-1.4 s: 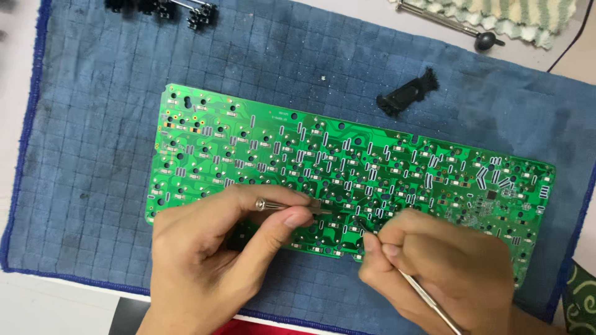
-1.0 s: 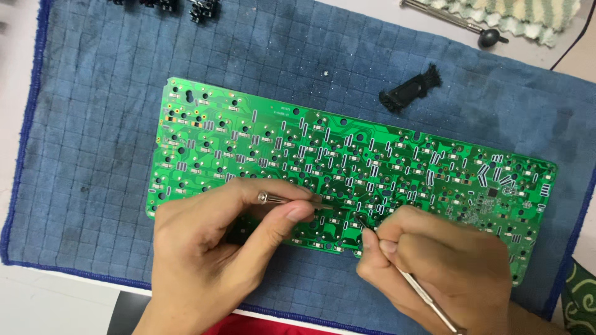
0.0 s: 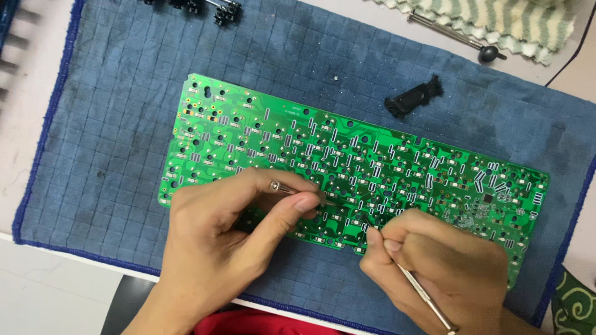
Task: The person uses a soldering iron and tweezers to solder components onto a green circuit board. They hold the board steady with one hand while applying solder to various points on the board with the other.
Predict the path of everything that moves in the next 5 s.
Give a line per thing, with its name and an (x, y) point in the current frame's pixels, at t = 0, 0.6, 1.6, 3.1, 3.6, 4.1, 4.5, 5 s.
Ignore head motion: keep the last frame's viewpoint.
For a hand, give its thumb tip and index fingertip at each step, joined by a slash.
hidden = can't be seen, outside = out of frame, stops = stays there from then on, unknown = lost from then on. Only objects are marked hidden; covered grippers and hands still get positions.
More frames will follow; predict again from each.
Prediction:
silver precision screwdriver: (413, 283) (414, 283) (415, 286) (460, 255) (505, 240) (449, 255) (436, 255) (429, 266)
silver precision screwdriver: (294, 192) (293, 191) (293, 192) (294, 193) (277, 235) (292, 249) (288, 241) (289, 234)
left hand: (311, 199)/(310, 197) (311, 197)/(311, 195) (311, 196)/(309, 201) (313, 201)/(311, 202) (301, 249)/(304, 244) (308, 260)/(309, 260) (308, 249)/(311, 245) (306, 243)/(309, 237)
right hand: (372, 231)/(395, 260) (377, 228)/(405, 263) (374, 235)/(409, 263) (408, 221)/(454, 239) (456, 232)/(434, 227) (392, 251)/(431, 252) (383, 249)/(416, 251) (375, 249)/(416, 264)

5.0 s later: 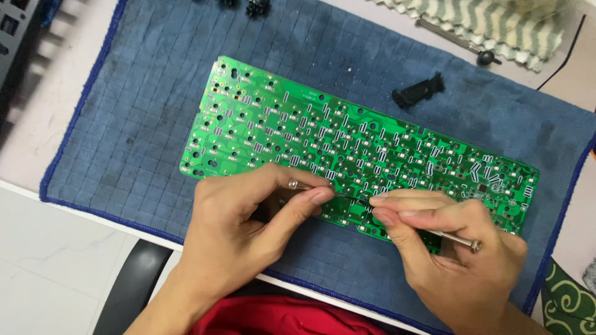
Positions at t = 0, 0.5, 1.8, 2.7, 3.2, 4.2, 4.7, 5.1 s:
silver precision screwdriver: (421, 226) (425, 224) (432, 219) (547, 125) (441, 86) (415, 132) (494, 76) (566, 213)
silver precision screwdriver: (310, 189) (307, 186) (306, 177) (298, 173) (304, 172) (307, 170) (306, 173) (315, 173)
small black frayed fabric piece: (417, 91) (417, 91) (417, 91) (417, 91) (457, 87) (476, 102) (485, 109) (485, 109)
left hand: (324, 195)/(326, 193) (320, 192)/(322, 191) (322, 181)/(321, 181) (315, 177)/(314, 184) (317, 181)/(322, 187) (319, 179)/(321, 188) (317, 184)/(316, 190) (327, 181)/(329, 179)
right hand: (377, 214)/(410, 223) (379, 211)/(413, 222) (389, 205)/(422, 215) (530, 119)/(485, 111) (428, 90)/(444, 81) (409, 126)/(411, 118) (436, 84)/outside (509, 204)/(544, 154)

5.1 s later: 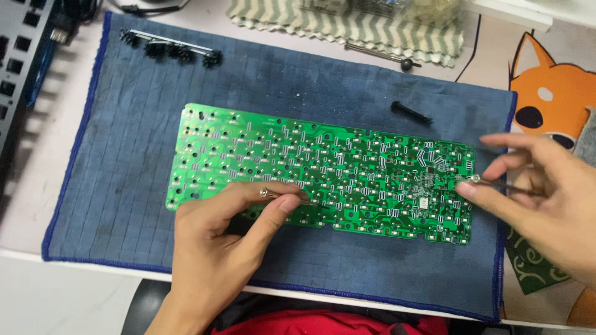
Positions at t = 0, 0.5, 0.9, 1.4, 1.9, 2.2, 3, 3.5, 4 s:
silver precision screwdriver: (510, 188) (529, 219) (557, 223) (395, 207) (382, 245) stops
silver precision screwdriver: (280, 196) (286, 187) (274, 182) (274, 186) (278, 191) stops
green keyboard circuit board: (320, 177) (320, 178) (308, 179) stops
left hand: (292, 201)/(294, 199) (298, 189)/(300, 187) (287, 184)/(290, 185) (285, 188)/(286, 190) (289, 193)/(288, 197) stops
right hand: (463, 190)/(481, 141) (484, 243)/(489, 172) (545, 192)/(505, 189) (355, 220)/(369, 219) (344, 224)/(377, 234) (343, 220)/(376, 240) (338, 223)/(378, 235) stops

